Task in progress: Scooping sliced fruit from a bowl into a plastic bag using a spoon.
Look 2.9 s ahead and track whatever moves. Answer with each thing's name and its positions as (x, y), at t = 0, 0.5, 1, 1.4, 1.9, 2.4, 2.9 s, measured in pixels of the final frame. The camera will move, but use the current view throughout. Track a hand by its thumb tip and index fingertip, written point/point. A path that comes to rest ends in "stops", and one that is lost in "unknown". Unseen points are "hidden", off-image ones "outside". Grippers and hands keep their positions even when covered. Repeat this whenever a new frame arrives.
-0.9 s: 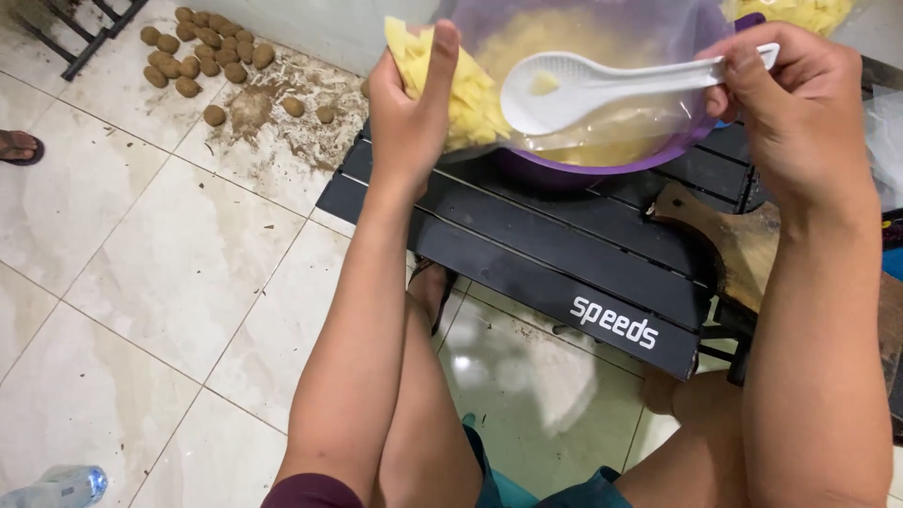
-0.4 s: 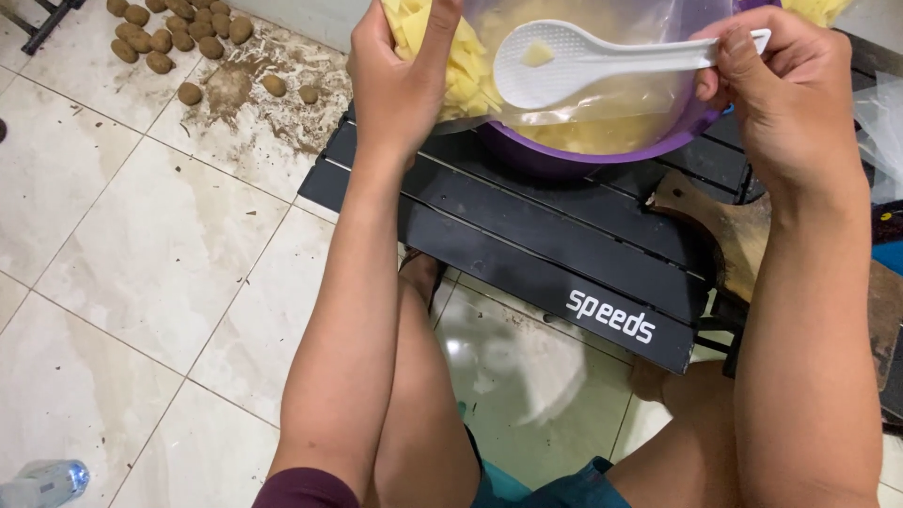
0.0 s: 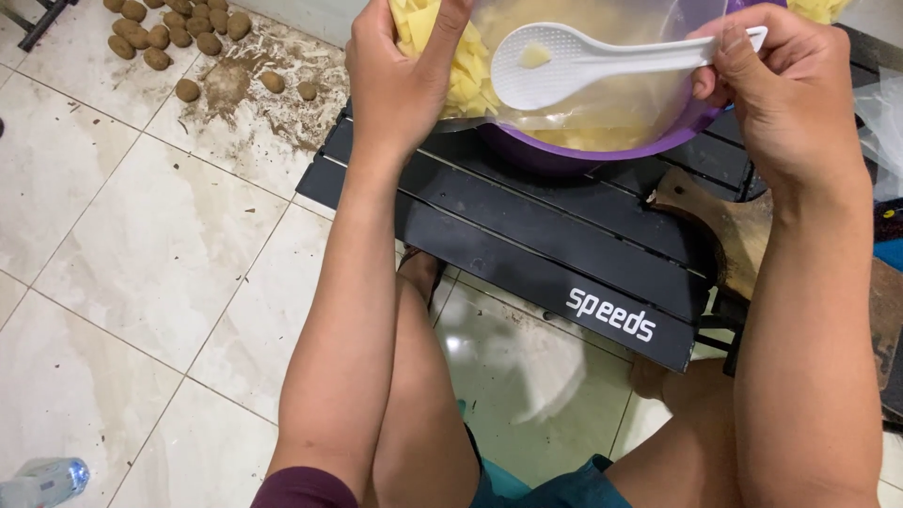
left hand: outside/(432, 29) (473, 0)/(434, 32) (475, 7)/(437, 27) (479, 7)/(437, 26) (481, 3)/(434, 35) (487, 2)/(433, 40) outside/(446, 24)

